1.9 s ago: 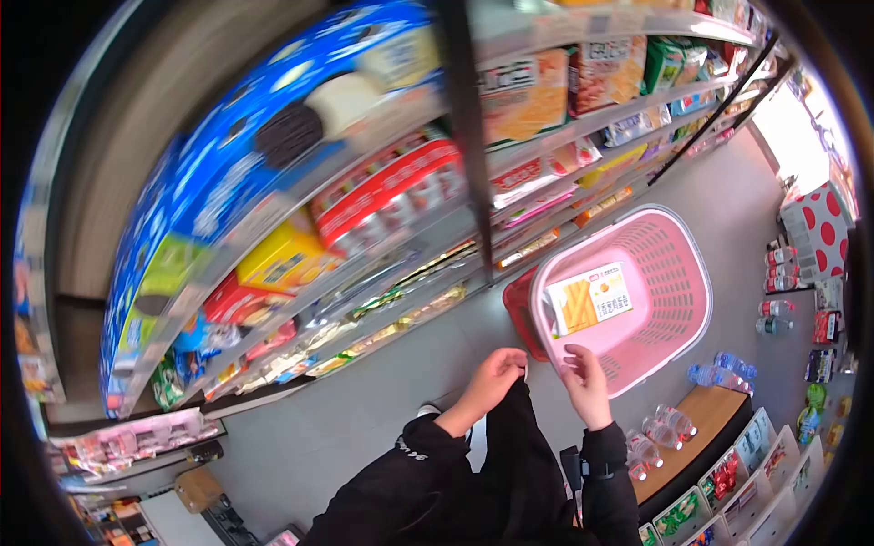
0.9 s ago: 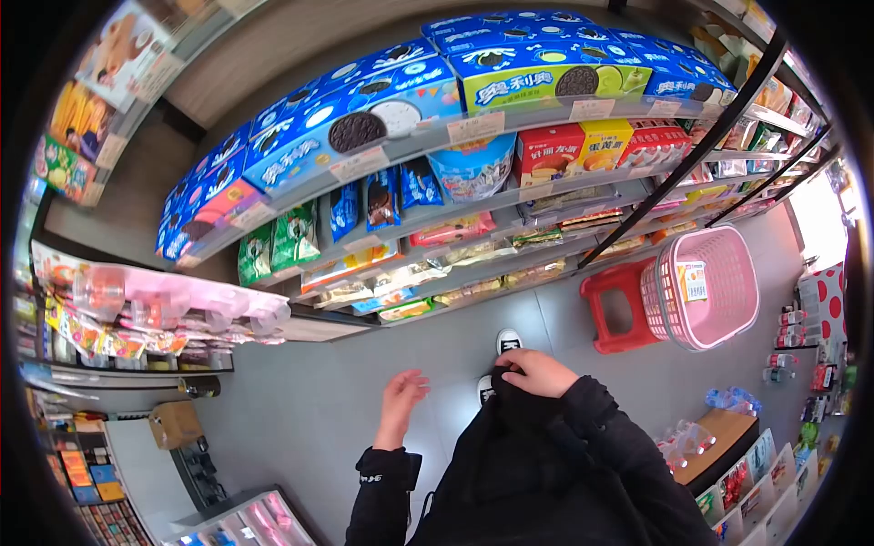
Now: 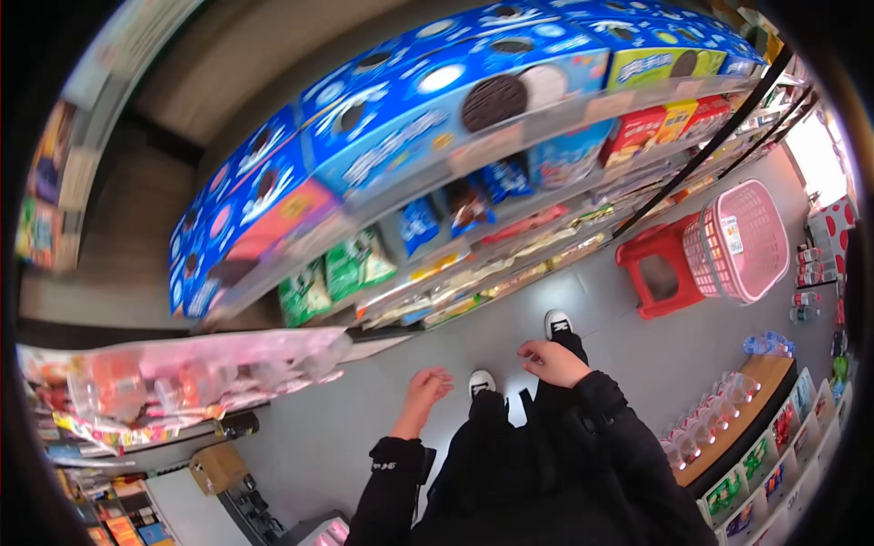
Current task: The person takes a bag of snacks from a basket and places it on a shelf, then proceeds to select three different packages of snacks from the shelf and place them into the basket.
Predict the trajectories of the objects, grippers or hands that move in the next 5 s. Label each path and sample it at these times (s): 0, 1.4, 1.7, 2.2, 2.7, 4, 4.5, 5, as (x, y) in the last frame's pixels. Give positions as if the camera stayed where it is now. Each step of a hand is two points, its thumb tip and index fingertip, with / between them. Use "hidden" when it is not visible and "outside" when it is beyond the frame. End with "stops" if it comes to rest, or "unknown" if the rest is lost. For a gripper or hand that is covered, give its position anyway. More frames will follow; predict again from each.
light blue wafer roll pack: hidden (423, 304) (435, 309) (499, 369) (609, 334) (758, 237) (722, 234) (734, 228)
left hand: (439, 378)/(445, 370) (413, 309)/(403, 309) (420, 317)/(414, 313) (454, 390)/(454, 380) (567, 339)/(563, 335) (755, 236)/(752, 237) (721, 242)/(719, 241) (742, 250)/(738, 245)
right hand: (526, 366)/(522, 354) (452, 294)/(458, 280) (465, 297)/(471, 295) (540, 367)/(549, 357) (668, 346)/(668, 337) (777, 245)/(777, 244) (743, 241)/(742, 228) (757, 248)/(754, 241)

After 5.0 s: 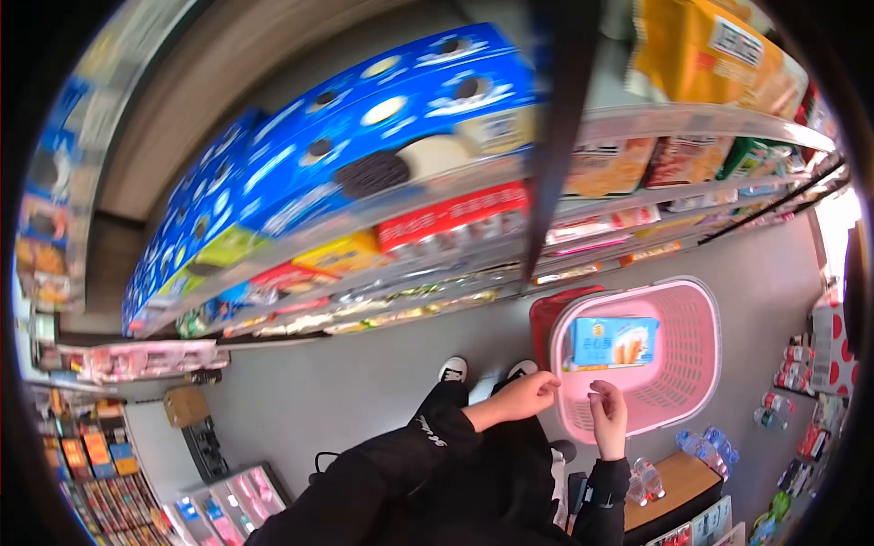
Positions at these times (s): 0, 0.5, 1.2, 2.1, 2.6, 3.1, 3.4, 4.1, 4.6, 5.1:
light blue wafer roll pack: hidden hidden hidden hidden hidden hidden hidden (305, 326) (287, 379) (248, 384)
left hand: (550, 395)/(558, 384) (343, 404)/(351, 394) (276, 400)/(283, 391) (254, 401)/(260, 395) (267, 386)/(274, 382) (294, 340)/(297, 338) (290, 315)/(293, 313) (296, 319)/(297, 317) (269, 390)/(274, 386) (235, 399)/(241, 391)
right hand: (593, 399)/(597, 385) (380, 418)/(382, 406) (301, 412)/(303, 402) (283, 403)/(288, 397) (294, 374)/(297, 373) (315, 339)/(325, 333) (322, 310)/(333, 301) (331, 316)/(337, 310) (298, 385)/(304, 383) (257, 388)/(266, 384)

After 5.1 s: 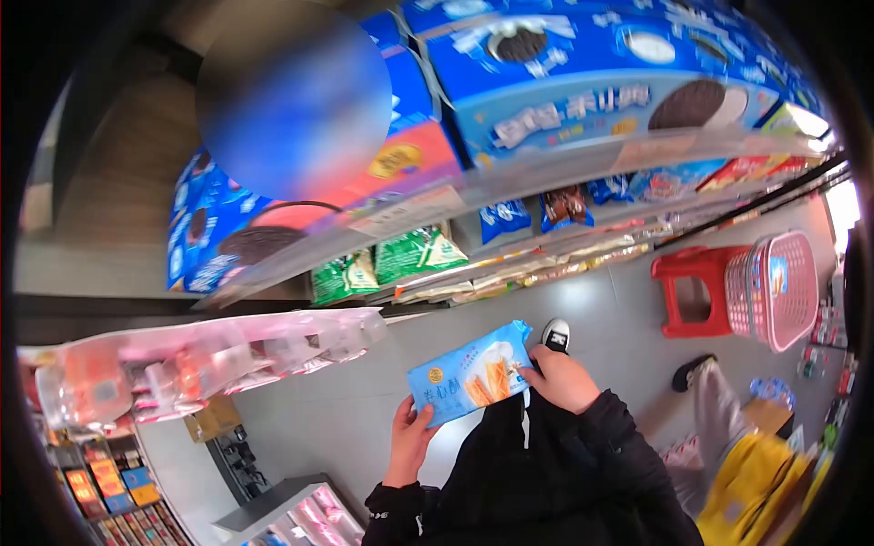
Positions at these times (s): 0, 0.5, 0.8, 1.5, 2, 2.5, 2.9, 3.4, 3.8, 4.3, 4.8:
light blue wafer roll pack: (471, 374) (481, 361) (479, 372) (524, 414) (660, 386) (718, 358) (735, 305) (751, 289) (783, 280) (794, 286) (778, 273)
left hand: (429, 408)/(422, 393) (430, 398)/(426, 381) (424, 406)/(416, 387) (455, 428)/(459, 416) (614, 396)/(608, 385) (702, 351)/(691, 340) (716, 286)/(706, 280) (733, 269)/(722, 265) (775, 269)/(767, 261) (790, 287)/(782, 285) (783, 276)/(777, 275)
right hand: (525, 370)/(536, 361) (543, 367)/(554, 355) (545, 386)/(559, 373) (581, 444)/(593, 436) (708, 414)/(710, 406) (750, 387)/(749, 386) (768, 336)/(769, 339) (783, 318)/(783, 316) (808, 304)/(808, 304) (813, 298)/(813, 295) (793, 291)/(793, 282)

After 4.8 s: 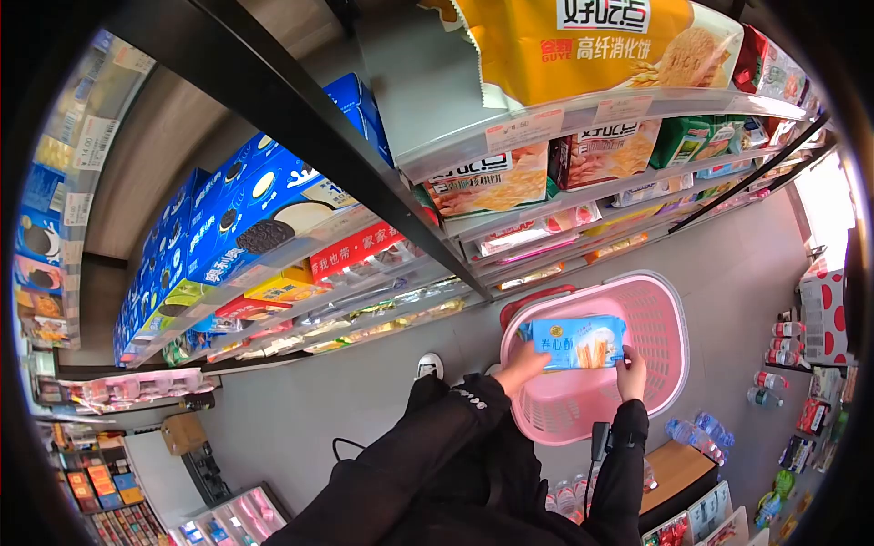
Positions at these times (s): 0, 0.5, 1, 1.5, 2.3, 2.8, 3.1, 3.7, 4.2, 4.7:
left hand: (549, 357)/(551, 351) (541, 364)/(539, 348) (460, 398)/(467, 388) (348, 417)/(362, 403) (244, 455)/(249, 448) (215, 408)/(220, 402) (206, 407)/(211, 401) (205, 414)/(210, 410) (230, 417)/(238, 414) (236, 426)/(243, 421)
right hand: (619, 363)/(623, 349) (600, 374)/(619, 350) (508, 410)/(509, 388) (426, 442)/(430, 422) (276, 459)/(274, 445) (245, 395)/(248, 382) (232, 392)/(233, 379) (224, 429)/(226, 418) (260, 450)/(264, 440) (265, 455)/(267, 445)

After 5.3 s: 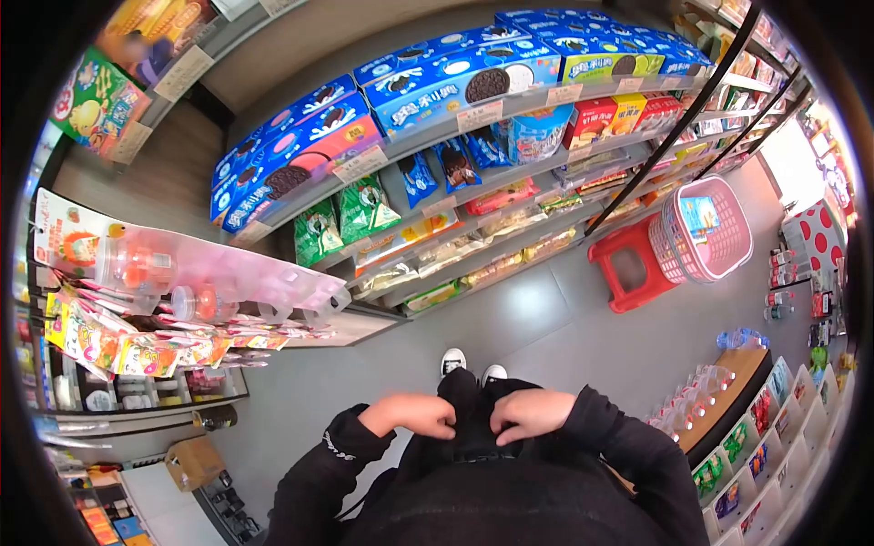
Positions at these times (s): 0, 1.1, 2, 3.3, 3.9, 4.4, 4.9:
left hand: (452, 437)/(456, 419) (441, 406)/(436, 402) (433, 418)/(431, 409) (412, 366)/(410, 367) (421, 327)/(419, 327) (407, 299)/(410, 302) (422, 315)/(420, 313)
right hand: (503, 441)/(500, 430) (466, 401)/(468, 399) (478, 406)/(492, 397) (479, 354)/(487, 353) (477, 326)/(481, 321) (448, 299)/(455, 286) (471, 316)/(473, 301)

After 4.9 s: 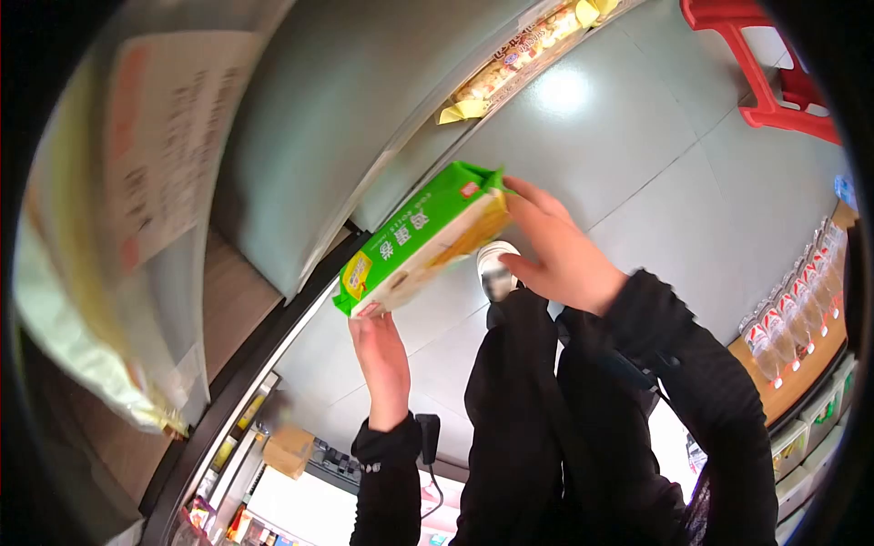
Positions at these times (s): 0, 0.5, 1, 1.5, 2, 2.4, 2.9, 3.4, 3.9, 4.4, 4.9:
green and yellow egg roll pack: (421, 239) (297, 175) (278, 147) (278, 147) (278, 147) (278, 147) hidden hidden hidden hidden hidden
green and yellow egg roll pack: hidden hidden hidden (386, 160) (372, 178) (424, 233) (319, 263) (280, 216) (293, 205) (296, 221) (296, 221)
left hand: (362, 321)/(364, 289) (230, 259)/(229, 233) (311, 318)/(296, 288) (358, 194)/(345, 192) (333, 189)/(342, 183) (383, 283)/(387, 278) (322, 346)/(307, 324) (293, 291)/(263, 262) (298, 289)/(265, 256) (299, 309)/(264, 277) (442, 461)/(425, 418)
right hand: (515, 255)/(506, 197) (334, 130)/(337, 76) (410, 234)/(384, 206) (407, 154)/(411, 130) (391, 106)/(393, 103) (475, 234)/(481, 202) (462, 247)/(440, 186) (351, 163)/(342, 133) (369, 183)/(359, 121) (427, 249)/(392, 157) (532, 492)/(538, 453)

